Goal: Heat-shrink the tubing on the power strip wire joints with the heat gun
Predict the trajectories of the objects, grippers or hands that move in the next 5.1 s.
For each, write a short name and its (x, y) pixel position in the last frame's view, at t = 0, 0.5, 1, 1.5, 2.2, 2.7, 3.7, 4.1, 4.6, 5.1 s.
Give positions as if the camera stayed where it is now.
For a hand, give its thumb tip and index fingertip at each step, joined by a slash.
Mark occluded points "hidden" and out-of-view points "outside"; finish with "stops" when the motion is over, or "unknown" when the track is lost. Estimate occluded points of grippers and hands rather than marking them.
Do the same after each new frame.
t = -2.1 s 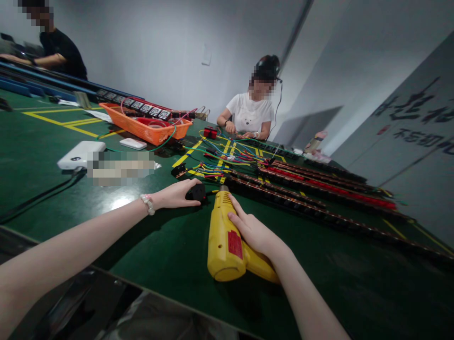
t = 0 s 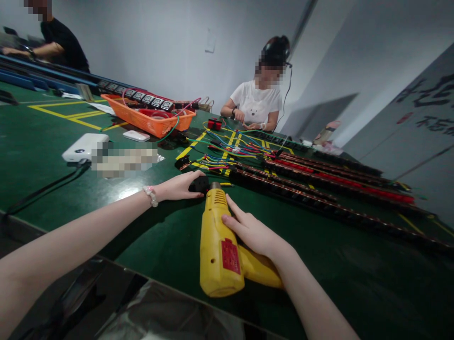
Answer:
yellow heat gun: (222, 249) (235, 229) (233, 230) (219, 245) (239, 223) (233, 222) (225, 224) (217, 231) (221, 229) (229, 220)
black wired connector block: (201, 185) (201, 185) (199, 180) (200, 181) (202, 182) (199, 180) (193, 175) (193, 175) (199, 179) (198, 179)
left hand: (203, 196)/(206, 179) (203, 197)/(205, 178) (202, 189)/(206, 169) (199, 190)/(207, 174) (203, 188)/(207, 177) (202, 186)/(201, 174) (199, 179)/(191, 172) (200, 180)/(193, 173) (201, 185)/(198, 178) (202, 185)/(198, 177)
right hand: (224, 214)/(230, 199) (245, 204)/(242, 192) (245, 215)/(237, 193) (233, 227)/(223, 200) (251, 214)/(246, 194) (235, 215)/(242, 193) (226, 216)/(238, 193) (218, 229)/(225, 197) (220, 227)/(224, 195) (231, 215)/(235, 191)

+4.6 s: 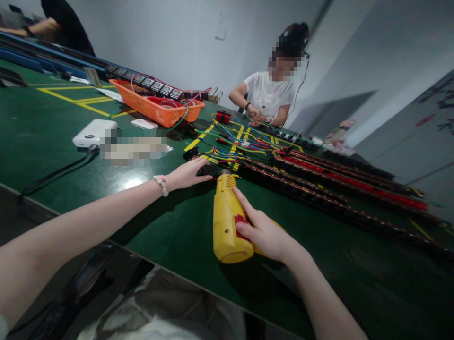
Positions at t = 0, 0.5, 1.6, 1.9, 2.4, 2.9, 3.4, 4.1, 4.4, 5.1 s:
yellow heat gun: (233, 224) (241, 215) (243, 220) (241, 218) (230, 234) (236, 226) (238, 226) (230, 236) (241, 223) (234, 228)
left hand: (212, 178)/(208, 171) (212, 178)/(208, 170) (215, 183)/(217, 166) (215, 183)/(217, 166) (215, 180)/(216, 167) stops
right hand: (234, 221)/(237, 189) (244, 210)/(248, 186) (245, 213)/(247, 187) (244, 211)/(249, 187) (230, 232)/(235, 195) (237, 222)/(241, 191) (239, 224)/(243, 192) (230, 234)/(235, 196) (243, 217)/(246, 190) (235, 226)/(241, 194)

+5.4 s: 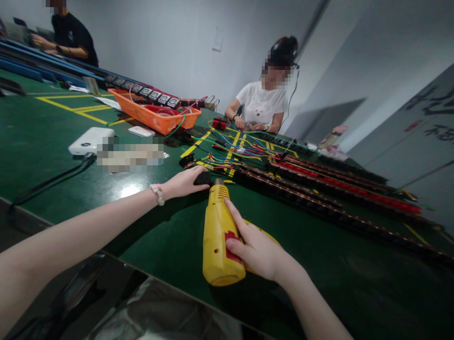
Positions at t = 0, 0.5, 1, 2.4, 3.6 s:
yellow heat gun: (223, 240) (224, 240) (233, 226) (227, 229) (224, 237)
right hand: (224, 239)/(230, 203) (224, 238)/(230, 202) (235, 219)/(240, 194) (229, 223)/(235, 196) (226, 233)/(231, 199)

